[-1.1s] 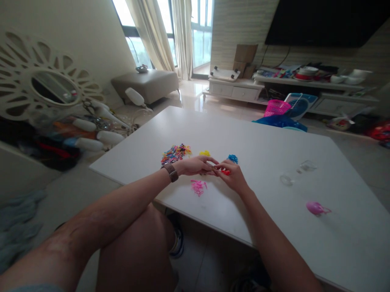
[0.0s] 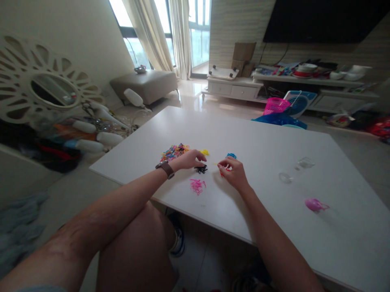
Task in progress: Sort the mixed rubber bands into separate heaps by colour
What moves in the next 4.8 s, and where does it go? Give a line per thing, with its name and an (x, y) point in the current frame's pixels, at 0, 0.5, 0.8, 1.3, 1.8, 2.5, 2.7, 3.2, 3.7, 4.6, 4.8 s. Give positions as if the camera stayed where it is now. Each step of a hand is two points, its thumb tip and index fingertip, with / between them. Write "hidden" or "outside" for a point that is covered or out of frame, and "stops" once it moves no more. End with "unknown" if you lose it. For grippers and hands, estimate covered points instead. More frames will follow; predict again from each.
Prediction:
yellow rubber band: (217, 165) (215, 164) (202, 151) hidden hidden hidden hidden hidden hidden hidden hidden
red rubber band: hidden hidden hidden hidden hidden hidden hidden hidden hidden (201, 161) (212, 166)
left hand: (204, 165)/(206, 163) (212, 165)/(212, 165) (202, 151)/(202, 153) (190, 144)/(190, 144) (177, 156)/(180, 152) (178, 154)/(178, 152) (178, 153)/(178, 153) (179, 151)/(179, 151) (178, 150)/(178, 153) (201, 162)/(200, 164) (211, 169)/(210, 170)

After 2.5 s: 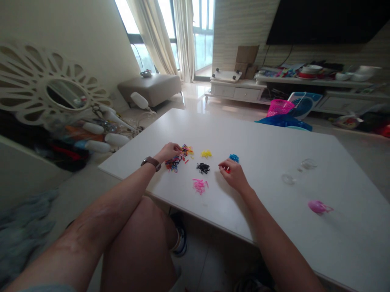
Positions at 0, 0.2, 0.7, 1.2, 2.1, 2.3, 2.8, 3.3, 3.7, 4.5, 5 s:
red rubber band: hidden hidden hidden hidden (204, 161) (215, 167) (216, 166) (217, 165) (218, 165) (220, 164) (232, 167)
left hand: (182, 154)/(182, 152) (182, 154)/(181, 154) (183, 152)/(182, 151) (182, 151)/(182, 153) (204, 163)/(203, 164) (214, 169)/(213, 170) (214, 167)/(213, 170) (205, 164)/(210, 169) (215, 166)/(214, 167) (217, 165)/(217, 166) (213, 162)/(217, 158)
right hand: (220, 167)/(219, 169) (220, 168)/(219, 170) (220, 169)/(218, 171) (220, 170)/(218, 172) (217, 168)/(215, 168) (216, 168)/(214, 167) (218, 167)/(217, 169) (220, 166)/(220, 168) (220, 166)/(219, 168) (223, 163)/(224, 165) (233, 168)/(233, 171)

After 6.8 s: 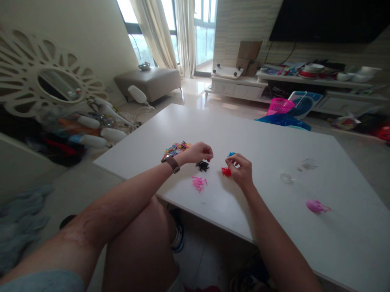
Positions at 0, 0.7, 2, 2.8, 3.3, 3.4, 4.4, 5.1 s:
pink rubber band: (213, 157) (200, 179) hidden hidden hidden hidden hidden hidden
left hand: (212, 159)/(211, 160) (200, 182)/(201, 178) (183, 152)/(182, 152) (186, 156)/(187, 154) (186, 157)/(188, 156) (186, 156)/(188, 155) (214, 162)/(214, 160) (211, 166)/(212, 163)
right hand: (226, 160)/(225, 164) (223, 162)/(221, 162) (222, 163)/(220, 164) (220, 165)/(219, 167) stops

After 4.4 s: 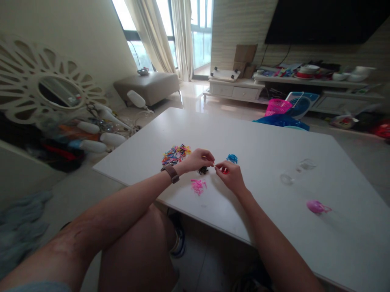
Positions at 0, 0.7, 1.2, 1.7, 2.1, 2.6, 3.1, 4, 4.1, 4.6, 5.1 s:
yellow rubber band: (214, 165) (212, 164) (212, 164) (211, 163) (202, 156) (198, 154) hidden hidden hidden hidden hidden
red rubber band: hidden hidden (216, 167) (218, 166) (217, 166) (218, 165) (217, 167) (218, 163) (217, 163) (221, 160) (234, 174)
left hand: (213, 164)/(213, 162) (211, 168)/(212, 166) (211, 165)/(211, 166) (209, 163)/(209, 164) (201, 157)/(201, 159) (197, 154)/(196, 156) (202, 153)/(206, 148) (218, 168)/(219, 162) (217, 167)/(217, 162) (212, 159)/(213, 154) (199, 150)/(200, 148)
right hand: (216, 168)/(216, 170) (218, 167)/(217, 169) (217, 167)/(217, 170) (219, 166)/(219, 168) (218, 166)/(217, 169) (220, 166)/(218, 169) (219, 168)/(217, 170) (219, 165)/(219, 168) (220, 164)/(220, 168) (231, 163)/(231, 167) (235, 173)/(235, 174)

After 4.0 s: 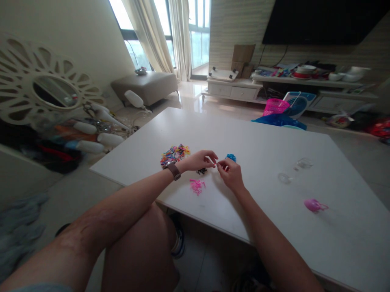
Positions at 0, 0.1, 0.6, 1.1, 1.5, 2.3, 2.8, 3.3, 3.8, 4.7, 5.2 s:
red rubber band: (216, 163) (216, 163) (219, 160) (232, 173) (233, 172) hidden hidden hidden hidden hidden hidden
left hand: (216, 167)/(217, 161) (215, 167)/(215, 161) (210, 159)/(211, 154) (197, 150)/(198, 148) (169, 152)/(171, 150) (170, 159)/(173, 156) (171, 154)/(172, 153) (174, 155)/(174, 155) (175, 153)/(172, 156) (188, 165)/(190, 159) (202, 175)/(205, 167)
right hand: (218, 164)/(217, 168) (219, 164)/(219, 168) (230, 163)/(229, 167) (234, 173)/(233, 173) (234, 172)/(233, 173) (237, 173)/(236, 171) (237, 174)/(236, 174) (237, 175)/(235, 175) (237, 175)/(235, 175) (237, 175)/(235, 175) (205, 177)/(205, 175)

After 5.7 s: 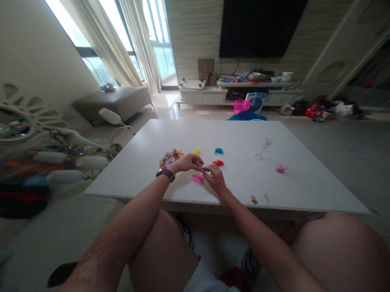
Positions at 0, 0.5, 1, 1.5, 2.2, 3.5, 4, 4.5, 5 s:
blue rubber band: (202, 168) (205, 167) (204, 167) (204, 167) (223, 151) hidden hidden hidden hidden
left hand: (203, 172)/(203, 166) (198, 169)/(201, 166) (200, 169)/(202, 166) (200, 168)/(202, 168) (194, 162)/(193, 159) (181, 160)/(179, 160) (176, 160)/(175, 159) (173, 166)/(173, 164) (173, 173)/(173, 171)
right hand: (202, 171)/(201, 173) (206, 168)/(206, 171) (205, 169)/(205, 172) (206, 168)/(206, 170) (223, 151)/(223, 153) (226, 153)/(224, 154) (209, 171)/(208, 171) (202, 178)/(200, 181) (205, 175)/(204, 174)

